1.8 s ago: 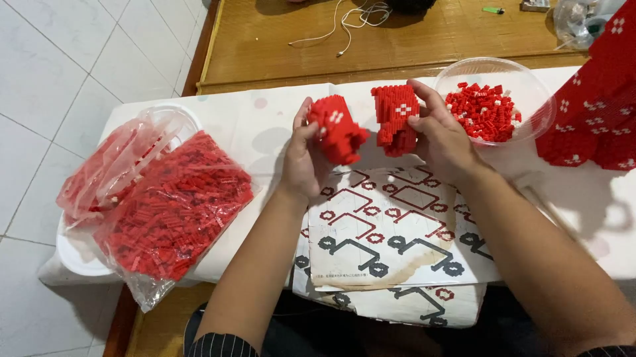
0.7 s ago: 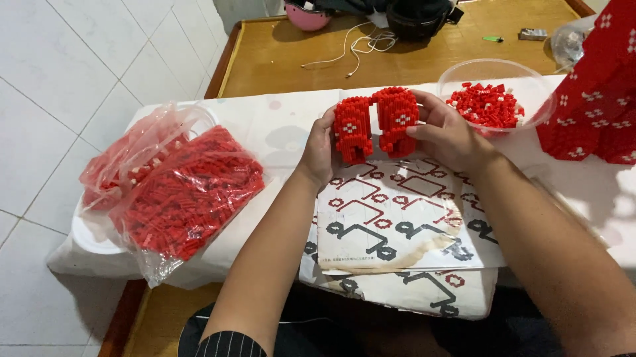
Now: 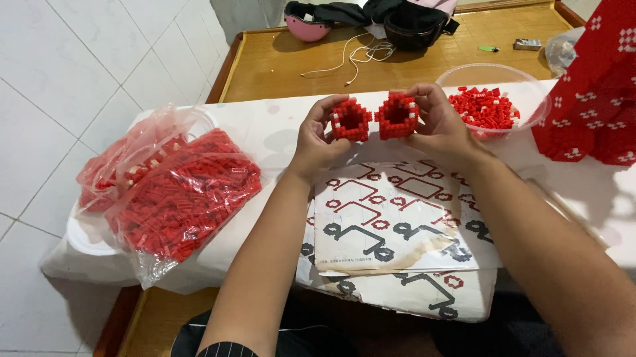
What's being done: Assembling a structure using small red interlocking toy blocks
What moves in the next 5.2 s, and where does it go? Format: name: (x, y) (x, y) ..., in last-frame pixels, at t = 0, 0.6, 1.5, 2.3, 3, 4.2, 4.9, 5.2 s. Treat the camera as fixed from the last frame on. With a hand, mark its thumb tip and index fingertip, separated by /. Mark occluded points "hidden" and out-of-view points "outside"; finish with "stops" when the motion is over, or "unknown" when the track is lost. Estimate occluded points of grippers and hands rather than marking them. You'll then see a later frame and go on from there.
red block assembly with white flower pattern: (350, 120) (355, 127) (354, 126) (346, 117) (325, 112) (351, 120) stops
red block assembly with white flower pattern: (396, 116) (398, 122) (397, 120) (393, 113) (410, 110) (401, 114) stops
left hand: (351, 144)/(347, 98) (351, 150)/(348, 101) (353, 151)/(351, 115) (357, 138)/(339, 108) (337, 111)/(329, 104) (369, 134)/(354, 114) stops
right hand: (397, 143)/(407, 97) (394, 148)/(408, 105) (399, 145)/(406, 101) (392, 143)/(401, 95) (394, 125)/(406, 111) (384, 139)/(392, 105) stops

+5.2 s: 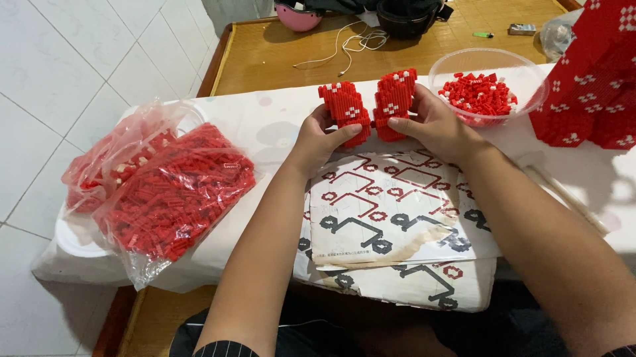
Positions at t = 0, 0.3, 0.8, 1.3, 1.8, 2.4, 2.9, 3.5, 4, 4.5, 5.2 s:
red block assembly with white flower pattern: (346, 112) (346, 112) (332, 110) (330, 118) (329, 117) (334, 110) (342, 113) stops
red block assembly with white flower pattern: (394, 104) (394, 104) (400, 101) (408, 110) (411, 110) (405, 107) (403, 107) (404, 107) (408, 109) (405, 109) (403, 107)
left hand: (366, 125)/(349, 105) (366, 125)/(349, 104) (343, 111)/(339, 106) (334, 101)/(341, 107) (337, 108)/(340, 109) (349, 111)/(342, 104) (337, 101)/(343, 103) (330, 99)/(347, 108) stops
right hand: (380, 128)/(384, 90) (383, 126)/(386, 91) (396, 112)/(398, 90) (403, 98)/(398, 101) (408, 93)/(397, 101) (400, 120)/(398, 99) (416, 90)/(390, 95) (420, 83)/(390, 93) (423, 82)/(395, 97) (426, 75)/(392, 100) (405, 135)/(396, 98)

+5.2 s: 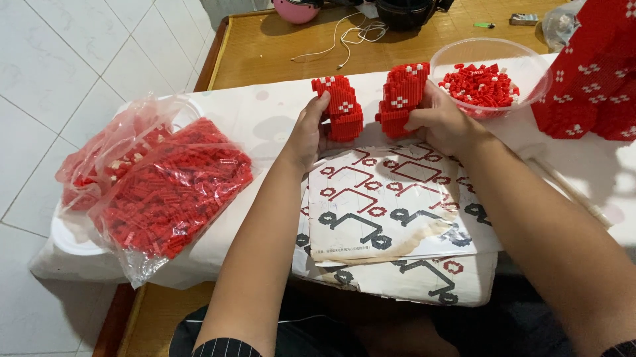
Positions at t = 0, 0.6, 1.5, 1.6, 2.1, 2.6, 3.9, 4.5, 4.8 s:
red block assembly with white flower pattern: (340, 108) (339, 109) (341, 108) (340, 108) (329, 107) (340, 114) (298, 112) stops
red block assembly with white flower pattern: (401, 99) (402, 98) (401, 99) (402, 95) (401, 93) (397, 96) (339, 88) (338, 98) (341, 99)
small chunk of red blocks: hidden hidden (399, 130) (403, 147) (403, 147) (403, 147) (400, 143) (401, 92) (396, 99)
left hand: (328, 88)/(345, 100) (328, 88)/(345, 99) (329, 88)/(346, 99) (329, 89)/(346, 99) (320, 85)/(338, 92) (343, 99)/(335, 94) (362, 107)/(309, 59) (370, 118)/(322, 68) (371, 121)/(323, 72)
right hand: (403, 128)/(394, 90) (392, 111)/(395, 89) (391, 106)/(394, 86) (390, 107)/(392, 87) (399, 93)/(394, 86) (405, 86)/(387, 86) (384, 162)/(409, 133) (399, 110)/(398, 90) (399, 113)/(395, 92)

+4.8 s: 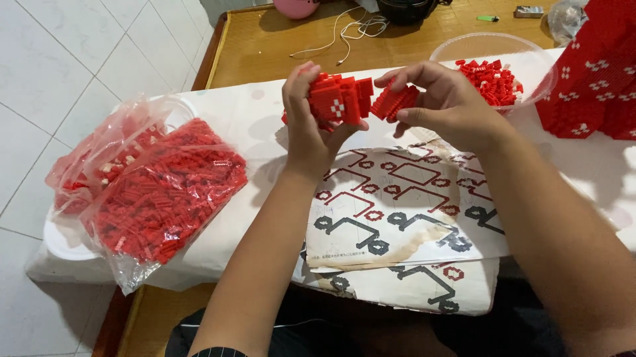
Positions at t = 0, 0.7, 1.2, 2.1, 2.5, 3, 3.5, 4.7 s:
red block assembly with white flower pattern: (337, 100) (345, 106) (344, 106) (348, 108) (347, 109) (352, 112) (352, 109) (347, 102)
small chunk of red blocks: (395, 100) (388, 113) (379, 109) (382, 110) (382, 110) (384, 115) (383, 112) (368, 118)
left hand: (369, 123)/(317, 72) (378, 134)/(342, 79) (376, 133)/(338, 77) (378, 133)/(354, 87) (379, 132)/(353, 87) (380, 132)/(359, 92) (382, 133)/(358, 89) (381, 138)/(327, 69)
right hand: (398, 114)/(394, 93) (403, 118)/(391, 92) (391, 114)/(383, 86) (392, 116)/(388, 90) (395, 114)/(389, 90) (395, 123)/(392, 96) (394, 120)/(392, 93) (384, 113)/(370, 116)

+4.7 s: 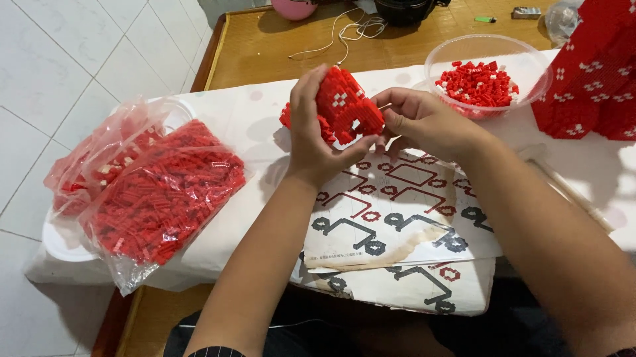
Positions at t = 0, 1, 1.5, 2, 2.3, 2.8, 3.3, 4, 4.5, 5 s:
red block assembly with white flower pattern: (344, 103) (355, 111) (358, 116) (359, 115) (368, 120) (361, 108) (364, 101) (355, 111) stops
small chunk of red blocks: (365, 119) (380, 113) (380, 116) (379, 112) (393, 121) hidden hidden hidden hidden hidden
left hand: (377, 139)/(324, 71) (370, 128)/(367, 94) (372, 135)/(369, 97) (373, 131)/(366, 97) (383, 135)/(371, 102) (372, 111)/(372, 93) (361, 116)/(339, 74) (376, 129)/(345, 96) (379, 129)/(345, 95) (381, 131)/(345, 96)
right hand: (381, 114)/(367, 117) (381, 138)/(383, 88) (380, 136)/(378, 93) (369, 143)/(371, 84) (396, 83)/(374, 87) (393, 90)/(388, 106) (397, 99)/(383, 82) (381, 109)/(376, 80) (391, 89)/(378, 104) (390, 87)/(380, 103)

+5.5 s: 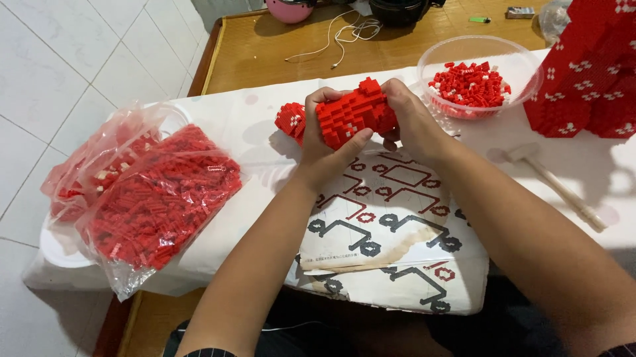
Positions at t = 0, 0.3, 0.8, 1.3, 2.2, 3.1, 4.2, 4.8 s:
red block assembly with white flower pattern: (353, 114) (346, 111) (350, 113) (339, 108) (340, 97) (356, 108) (347, 104) (343, 103)
small red toy brick: hidden hidden hidden (386, 100) (400, 79) (403, 75) (376, 102) (381, 102)
left hand: (373, 132)/(338, 97) (359, 130)/(331, 97) (363, 138)/(331, 95) (332, 120)/(334, 89) (334, 106)/(323, 76) (361, 128)/(339, 78) (333, 101)/(337, 93) (338, 104)/(325, 85)
right hand: (388, 91)/(372, 106) (411, 65)/(366, 101) (394, 101)/(380, 106) (393, 87)/(385, 93) (402, 81)/(399, 60) (399, 81)/(401, 67) (376, 110)/(381, 96) (374, 115)/(378, 97)

